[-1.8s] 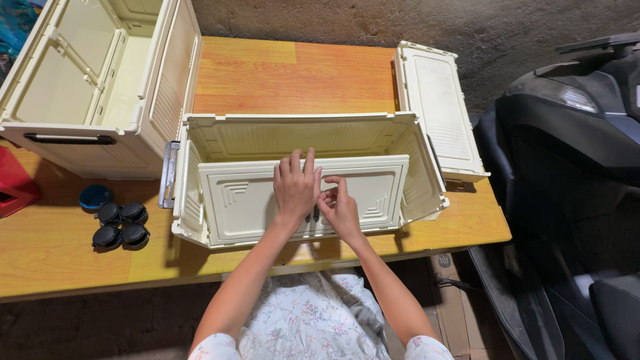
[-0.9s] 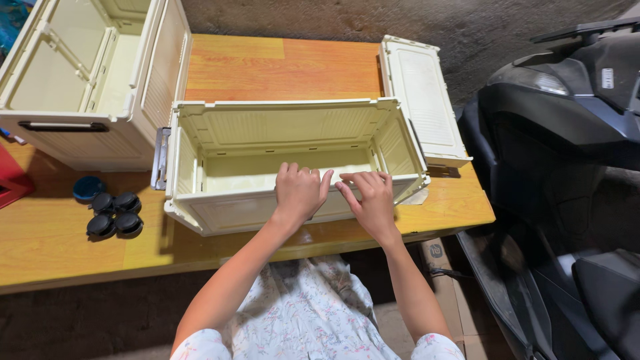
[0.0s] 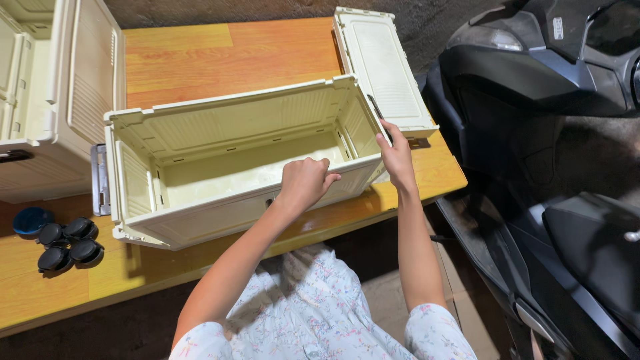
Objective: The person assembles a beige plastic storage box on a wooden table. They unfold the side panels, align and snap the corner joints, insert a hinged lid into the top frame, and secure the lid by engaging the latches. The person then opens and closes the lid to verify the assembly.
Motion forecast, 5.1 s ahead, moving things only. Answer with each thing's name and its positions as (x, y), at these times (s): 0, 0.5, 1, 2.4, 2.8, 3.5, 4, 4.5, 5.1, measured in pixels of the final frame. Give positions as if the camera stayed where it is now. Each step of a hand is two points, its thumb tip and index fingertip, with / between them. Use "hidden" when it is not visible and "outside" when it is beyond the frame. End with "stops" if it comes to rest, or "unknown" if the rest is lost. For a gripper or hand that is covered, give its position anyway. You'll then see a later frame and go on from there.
beige plastic folding storage box: (245, 160) (243, 159) (256, 160) (248, 159) (270, 164) (300, 167) (302, 172) (300, 166) (312, 149)
left hand: (341, 178)/(320, 176) (343, 175)/(324, 175) (291, 98)/(291, 71) (233, 94)/(246, 66) (231, 108)/(230, 71) (239, 90)/(232, 74) (240, 60)/(239, 54) (187, 85)/(182, 80) (191, 132)/(178, 110)
right hand: (377, 134)/(378, 120) (371, 133)/(375, 122) (382, 150)/(378, 120) (325, 114)/(358, 97) (329, 94)/(336, 74) (301, 81)/(301, 59) (309, 92)/(307, 69) (269, 85)/(256, 66) (260, 95)/(235, 81)

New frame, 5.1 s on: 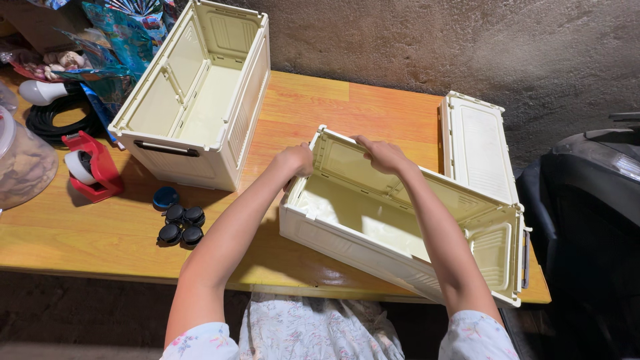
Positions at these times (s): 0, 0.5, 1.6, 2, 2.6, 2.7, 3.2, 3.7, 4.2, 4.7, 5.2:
beige plastic folding storage box: (400, 215) (392, 221) (393, 234) (396, 233) (394, 230) (394, 231) (392, 231) (393, 230) (392, 229) (398, 233) (398, 237)
left hand: (302, 168)/(298, 147) (312, 146)/(317, 128) (307, 172)/(304, 163) (306, 156)/(304, 166) (304, 156)/(298, 166) (305, 156)/(299, 166) (306, 164)/(299, 164) (307, 160)/(299, 164) (307, 160)/(302, 162) stops
right hand: (370, 156)/(352, 138) (341, 158)/(342, 145) (334, 178)/(337, 171) (320, 178)/(317, 162) (314, 170)/(322, 162) (313, 170)/(322, 162) (313, 170)/(322, 162) (308, 172)/(315, 160) (304, 167)/(317, 164) stops

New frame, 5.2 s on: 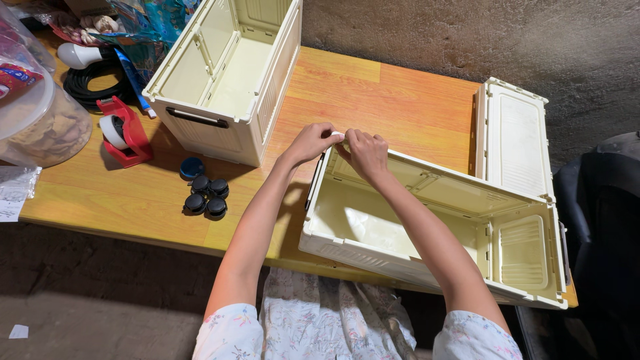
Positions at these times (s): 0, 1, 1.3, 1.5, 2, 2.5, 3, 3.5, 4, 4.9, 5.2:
beige plastic folding storage box: (428, 220) (430, 218) (427, 216) (428, 216) (427, 216) (428, 215) (429, 219) (430, 218) (431, 217) (428, 220) (403, 217)
left hand: (341, 137)/(335, 141) (327, 145)/(329, 152) (326, 144)/(328, 150) (326, 145)/(327, 148) (326, 145)/(327, 149) (339, 125)/(336, 136) (339, 129)/(341, 133) (332, 137)/(333, 139) (330, 143)/(331, 139) (423, 165)/(412, 158) (395, 159)/(385, 153)
right hand: (337, 144)/(351, 140) (351, 191)/(334, 176) (349, 187)/(332, 170) (349, 188)/(332, 171) (345, 189)/(330, 170) (355, 139)/(355, 127) (350, 136)/(351, 137) (359, 150)/(351, 133) (357, 148)/(350, 131) (451, 177)/(453, 176) (425, 167)/(426, 165)

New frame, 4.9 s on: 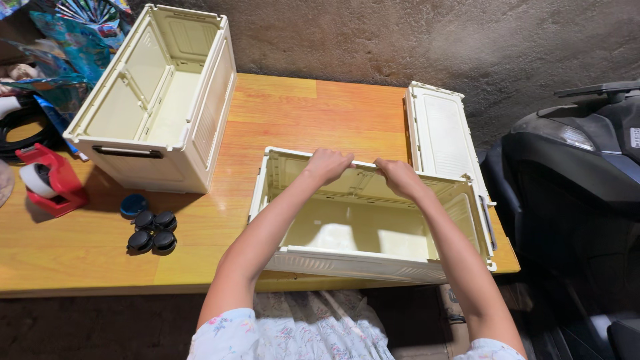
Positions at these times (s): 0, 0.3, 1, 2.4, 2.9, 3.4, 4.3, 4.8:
beige plastic folding storage box: (368, 215) (345, 216) (309, 220) (299, 223) (300, 223) (301, 221) (296, 220) (295, 220)
left hand: (353, 165)/(343, 161) (327, 164)/(318, 160) (331, 164)/(326, 156) (368, 148)/(371, 141) (372, 147)/(372, 140) (374, 148)/(372, 140) (367, 153)/(371, 144) (362, 149)/(368, 140)
right hand: (379, 172)/(381, 170) (355, 167)/(356, 165) (348, 156)/(345, 142) (397, 151)/(391, 132) (395, 151)/(389, 132) (392, 148)/(389, 131) (388, 151)/(389, 134) (387, 150)/(386, 135)

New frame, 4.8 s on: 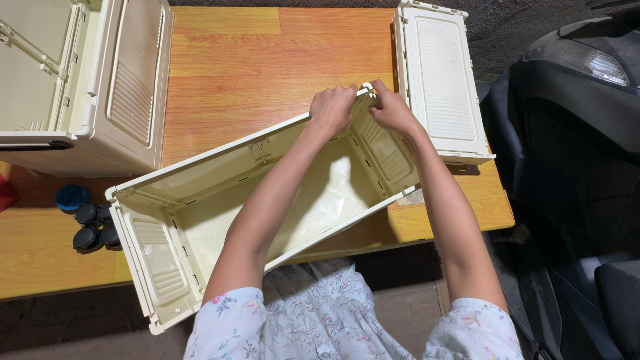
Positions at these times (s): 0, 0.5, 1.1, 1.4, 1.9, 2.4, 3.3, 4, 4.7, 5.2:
right hand: (371, 109)/(369, 89) (372, 109)/(371, 88) (371, 107)/(370, 86) (372, 109)/(371, 87) (368, 98)/(366, 80) stops

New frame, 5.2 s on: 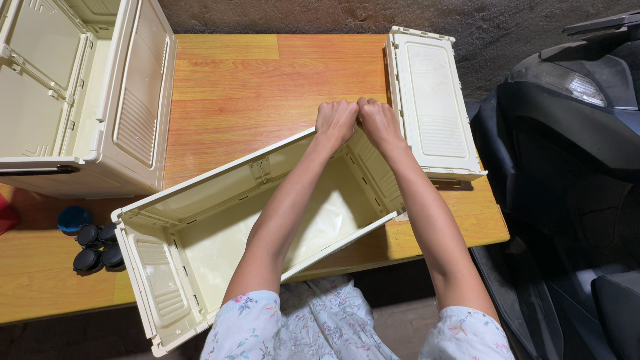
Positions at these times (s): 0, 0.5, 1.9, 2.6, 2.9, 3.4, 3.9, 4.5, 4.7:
left hand: (344, 123)/(346, 120) (346, 125)/(352, 114) (321, 186)/(329, 175) (321, 185)/(321, 176) (320, 186)/(322, 176) (357, 140)/(362, 125) (347, 121)/(345, 118) (349, 122)/(346, 121) (353, 121)/(351, 118)
right hand: (363, 117)/(366, 112) (370, 122)/(363, 103) (389, 152)/(380, 149) (385, 150)/(377, 148) (382, 147)/(373, 146) (395, 108)/(390, 104) (374, 119)/(365, 106) (373, 122)/(366, 108) (366, 119)/(365, 105)

